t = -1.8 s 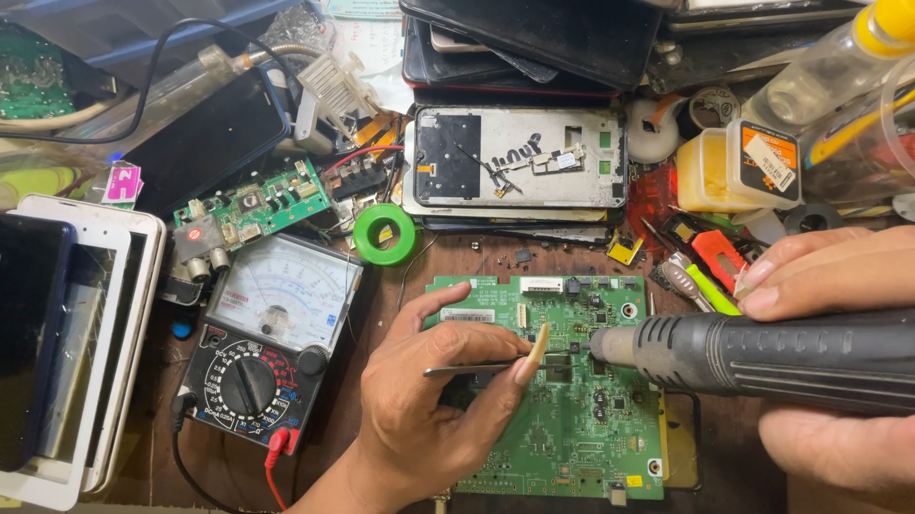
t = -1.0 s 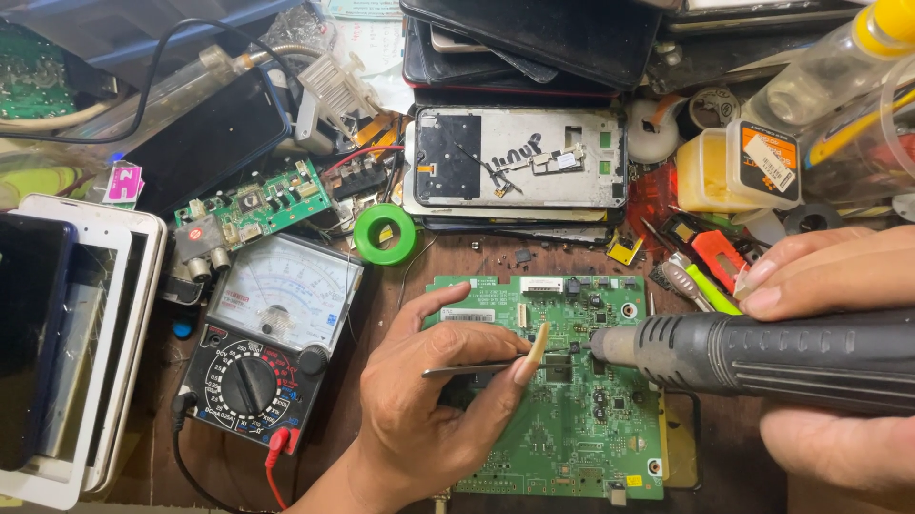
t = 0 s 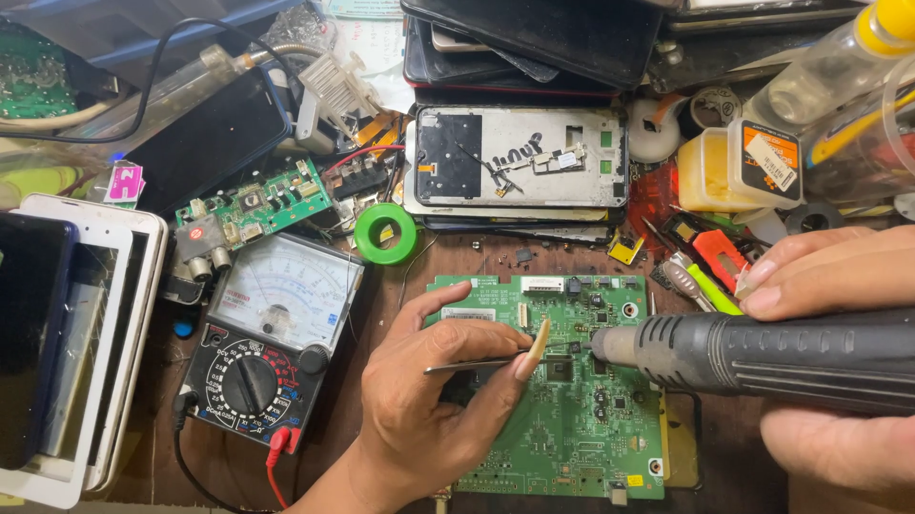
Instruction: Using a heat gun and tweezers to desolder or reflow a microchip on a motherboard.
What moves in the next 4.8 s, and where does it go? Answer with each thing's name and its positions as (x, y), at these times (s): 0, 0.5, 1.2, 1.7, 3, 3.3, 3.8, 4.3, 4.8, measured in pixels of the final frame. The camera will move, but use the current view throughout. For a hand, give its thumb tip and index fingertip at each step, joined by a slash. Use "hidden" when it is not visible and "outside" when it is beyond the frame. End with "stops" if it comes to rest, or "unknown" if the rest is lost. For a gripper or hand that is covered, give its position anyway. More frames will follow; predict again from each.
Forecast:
metal tweezers: (479, 364) (480, 363) (481, 371) (494, 379) stops
left hand: (526, 355)/(518, 354) (529, 356)/(518, 355) (529, 366)/(516, 362) (543, 374)/(527, 369) (541, 372)/(524, 367) (534, 373)/(520, 372) stops
right hand: (781, 368)/(774, 302) (770, 422)/(759, 304) (766, 396)/(772, 298) (799, 412)/(765, 312) (788, 368)/(780, 317) (757, 367)/(779, 341) (764, 379)/(775, 302) (851, 383)/(774, 306) (760, 390)/(768, 299)

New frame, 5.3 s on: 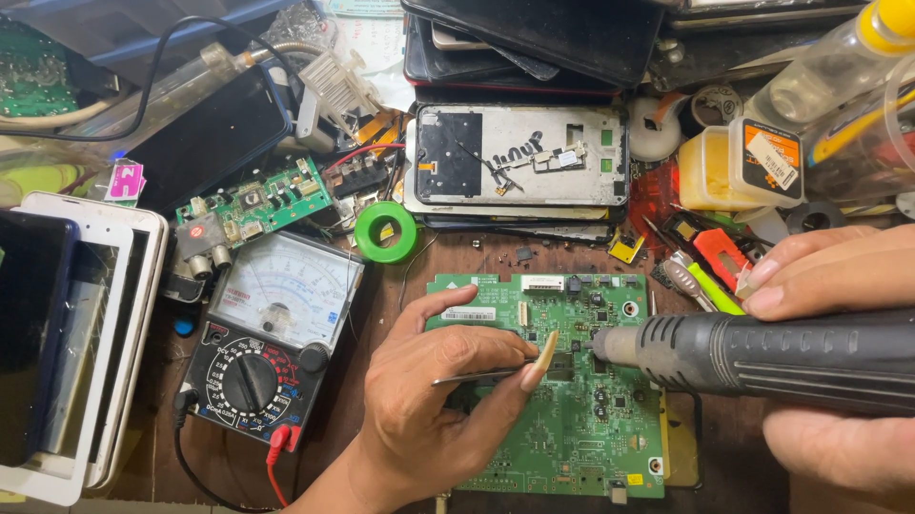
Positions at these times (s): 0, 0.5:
right hand: (794, 366)/(777, 305) (794, 397)/(775, 297)

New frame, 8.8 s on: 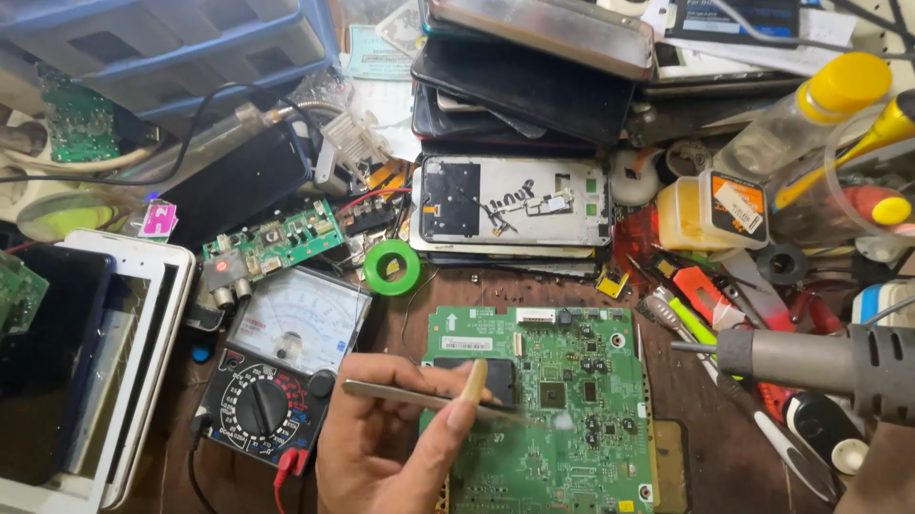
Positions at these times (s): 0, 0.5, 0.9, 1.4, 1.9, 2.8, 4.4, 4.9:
black heat gun: hidden (775, 402) (755, 390) (746, 390) (739, 386) (738, 379) stops
metal tweezers: (436, 403) (451, 382) (458, 378) (440, 374) (451, 380) (460, 383) stops
left hand: (464, 405)/(430, 393) (472, 389)/(450, 374) (479, 387)/(455, 375) (459, 378)/(440, 371) (468, 382)/(450, 375) (474, 384)/(461, 377) stops

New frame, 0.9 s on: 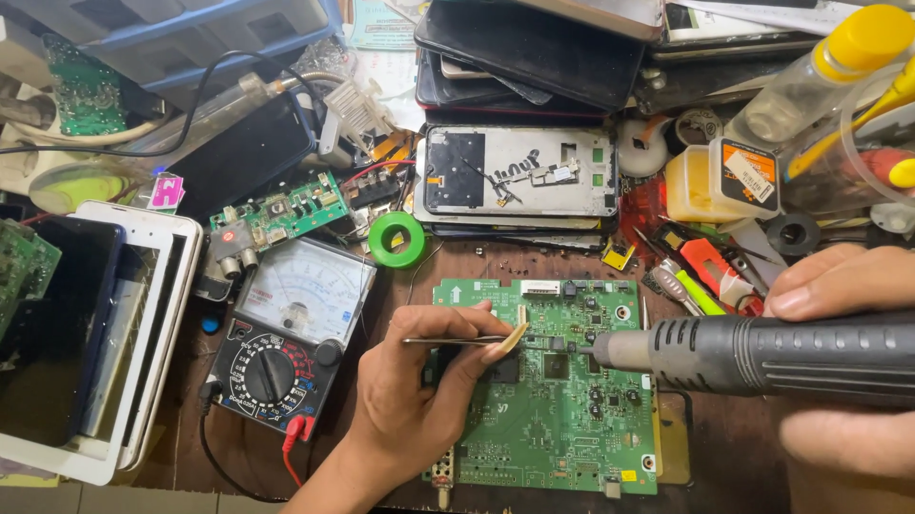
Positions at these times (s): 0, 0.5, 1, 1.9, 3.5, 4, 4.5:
black heat gun: (765, 356) (755, 353) (749, 345) stops
metal tweezers: (466, 340) (448, 336) (459, 342) (468, 344) stops
left hand: (487, 349)/(463, 336) (467, 341)/(448, 333) (476, 345)/(458, 336) (482, 346)/(469, 339) stops
right hand: (774, 418)/(791, 341) (756, 401)/(766, 359) outside/(776, 304) (765, 391)/(757, 315) (839, 346)/(775, 316) (825, 365)/(774, 314) (776, 374)/(762, 346)

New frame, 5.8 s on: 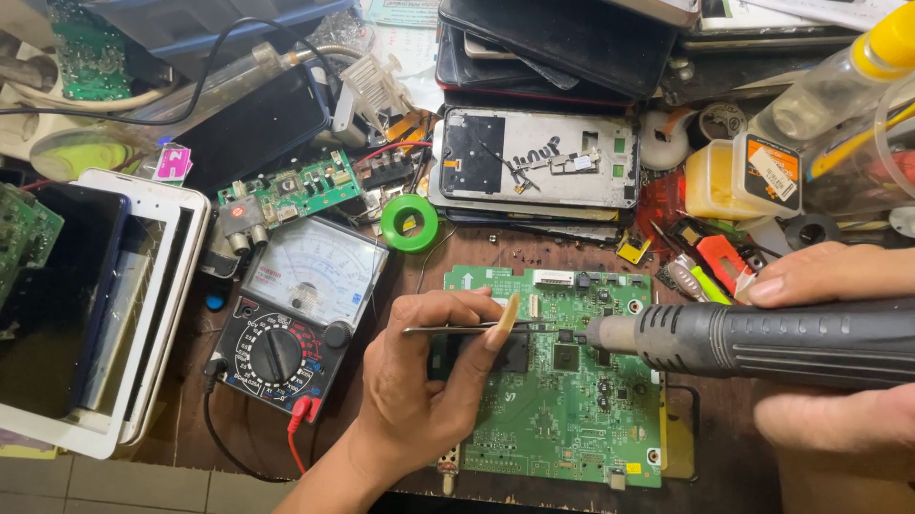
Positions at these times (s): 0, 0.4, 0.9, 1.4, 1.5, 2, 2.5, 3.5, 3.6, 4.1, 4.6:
black heat gun: (761, 341) (763, 345) (768, 347) (784, 345) (782, 343) (786, 343) (786, 343) outside outside outside (910, 350)
metal tweezers: (469, 328) (473, 340) (472, 344) (480, 347) (480, 345) (480, 343) (482, 344) (482, 352) (479, 354) (471, 355) (481, 350)
left hand: (489, 338)/(466, 319) (493, 346)/(461, 312) (492, 347)/(447, 314) (504, 352)/(476, 337) (503, 350)/(475, 337) (502, 346)/(474, 335) (505, 347)/(476, 336) (505, 354)/(479, 341) (502, 358)/(479, 346) (494, 355)/(469, 345) (507, 354)/(481, 338)
right hand: outside/(782, 302) outside/(788, 307) outside/(768, 313) outside/(765, 311) outside/(768, 315) outside/(765, 314) (911, 355)/(852, 332) outside/(765, 323) outside/(837, 318) outside/(839, 318) outside/(805, 351)

